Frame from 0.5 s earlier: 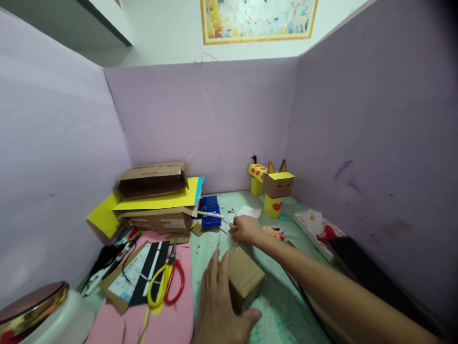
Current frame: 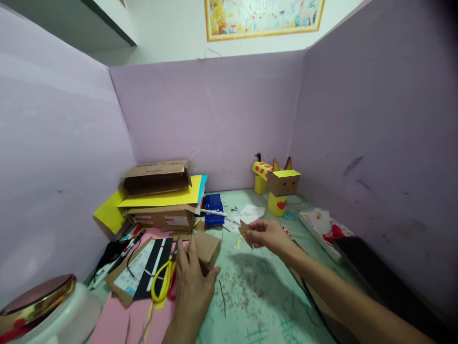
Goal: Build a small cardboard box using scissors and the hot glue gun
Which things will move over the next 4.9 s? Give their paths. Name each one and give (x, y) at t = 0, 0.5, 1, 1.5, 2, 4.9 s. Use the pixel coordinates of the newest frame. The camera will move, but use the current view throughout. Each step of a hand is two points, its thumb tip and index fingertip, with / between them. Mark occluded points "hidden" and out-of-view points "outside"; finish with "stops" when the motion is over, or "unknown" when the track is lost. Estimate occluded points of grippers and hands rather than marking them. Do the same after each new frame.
small brown cardboard box: (205, 250) (226, 259) stops
small brown cardboard scrap: (245, 232) (263, 266) (261, 320) (261, 324) (261, 329) hidden
right hand: (244, 230)/(245, 233) (260, 266)/(265, 265) (264, 322)/(254, 308) outside/(259, 337) (233, 281)/(246, 244) unknown

